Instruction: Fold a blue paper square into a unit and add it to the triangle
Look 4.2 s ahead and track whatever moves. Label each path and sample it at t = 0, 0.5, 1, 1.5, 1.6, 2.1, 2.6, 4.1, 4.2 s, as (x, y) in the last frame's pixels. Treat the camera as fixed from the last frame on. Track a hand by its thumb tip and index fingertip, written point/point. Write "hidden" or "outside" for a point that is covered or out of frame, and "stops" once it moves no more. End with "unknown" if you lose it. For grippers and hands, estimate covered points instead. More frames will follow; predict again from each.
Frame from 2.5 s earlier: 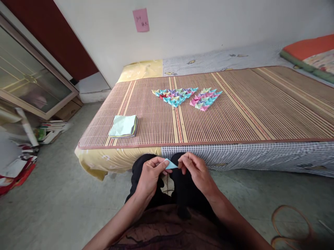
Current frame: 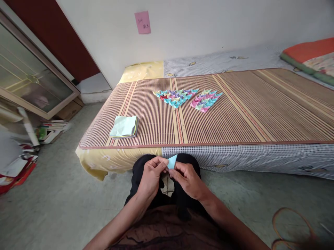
folded blue origami paper: (172, 162) (174, 169) (175, 166) (174, 165) (174, 165) (174, 165) stops
right hand: (169, 170)/(172, 178) (177, 159)/(178, 167) (180, 157)/(179, 167) (175, 164)/(176, 165) (176, 164)/(176, 165) (176, 163)/(176, 165) (177, 161)/(177, 165) (177, 165)/(175, 164) (179, 164)/(176, 164)

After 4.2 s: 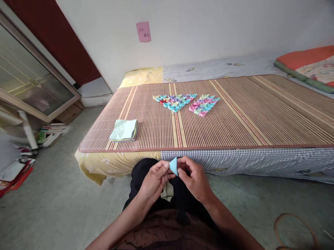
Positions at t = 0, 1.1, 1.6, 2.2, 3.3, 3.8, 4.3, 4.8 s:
folded blue origami paper: (174, 166) (170, 165) (171, 167) (177, 169) (174, 166) (173, 168) (173, 170) (173, 173)
left hand: (171, 164)/(170, 168) (175, 167)/(176, 162) (177, 169)/(175, 160) (181, 173)/(176, 166) (176, 171)/(174, 167) (174, 168)/(172, 171) (174, 168)/(168, 172) (176, 169)/(174, 170)
right hand: (178, 168)/(176, 167) (179, 168)/(171, 167) (175, 166)/(172, 168) (178, 163)/(179, 171) (177, 169)/(172, 166) (176, 166)/(178, 170) (176, 166)/(178, 171) (175, 169)/(178, 174)

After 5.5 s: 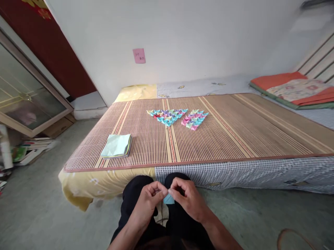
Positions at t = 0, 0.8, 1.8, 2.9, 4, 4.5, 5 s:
folded blue origami paper: (169, 199) (167, 194) (164, 188) (164, 183) stops
left hand: (169, 189)/(165, 197) (168, 187)/(164, 195) (163, 185)/(159, 191) (164, 185)/(165, 184) (163, 185)/(159, 189) (165, 185)/(165, 191) (164, 184)/(164, 191)
right hand: (170, 190)/(175, 196) (166, 185)/(171, 193) (164, 193)/(173, 199) (172, 184)/(166, 185) (168, 185)/(170, 192) (168, 185)/(171, 189) (166, 184)/(168, 193)

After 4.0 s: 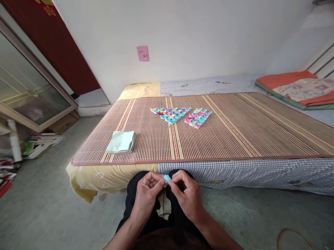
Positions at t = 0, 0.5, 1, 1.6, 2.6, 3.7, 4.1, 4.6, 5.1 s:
folded blue origami paper: (167, 178) (167, 178) (166, 178) (167, 180) (169, 185) (169, 183) stops
left hand: (167, 179)/(162, 183) (168, 180)/(168, 185) (167, 178)/(168, 185) (170, 181)/(168, 191) (169, 181)/(169, 198) (170, 183)/(167, 197) (169, 185)/(168, 193) (165, 184)/(167, 186) (166, 182)/(167, 188)
right hand: (171, 179)/(173, 186) (172, 180)/(174, 184) (169, 178)/(171, 187) (170, 181)/(174, 192) (168, 186)/(176, 199) (171, 185)/(179, 198) (173, 184)/(172, 188) (178, 181)/(171, 179) (177, 182)/(172, 179)

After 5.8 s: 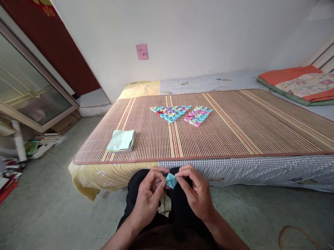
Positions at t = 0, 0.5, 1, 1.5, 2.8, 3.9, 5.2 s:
folded blue origami paper: (171, 181) (169, 178) (168, 178) (166, 178) (169, 178) (169, 179) (161, 132)
left hand: (164, 179)/(165, 185) (164, 176)/(168, 172) (167, 176)/(169, 175) (167, 174)/(167, 176) (169, 175)/(170, 177) (165, 172)/(168, 176) (150, 116)/(150, 118)
right hand: (180, 176)/(177, 180) (180, 178)/(175, 180) (179, 177)/(175, 179) (169, 183)/(165, 183) (173, 180)/(169, 183) (175, 182)/(168, 178) (164, 128)/(162, 130)

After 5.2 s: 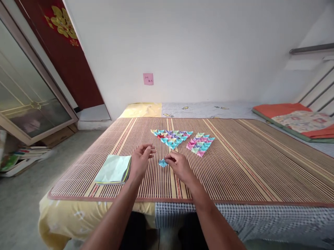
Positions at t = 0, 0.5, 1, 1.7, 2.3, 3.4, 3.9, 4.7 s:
folded blue origami paper: (163, 163) (162, 153) (159, 154) (161, 154) (160, 155) (166, 150) (163, 151) (157, 154)
left hand: (153, 145)/(152, 146) (158, 146)/(159, 149) (158, 150)/(158, 148) (161, 148)/(161, 148) (154, 144)/(164, 151) (162, 151)/(163, 151) (156, 143)/(162, 145) (150, 144)/(159, 143)
right hand: (167, 158)/(164, 161) (167, 151)/(163, 152) (163, 154)/(159, 154) (163, 154)/(161, 155) (162, 155)/(158, 155) (166, 149)/(164, 151) (166, 150)/(162, 153) (161, 153)/(161, 158)

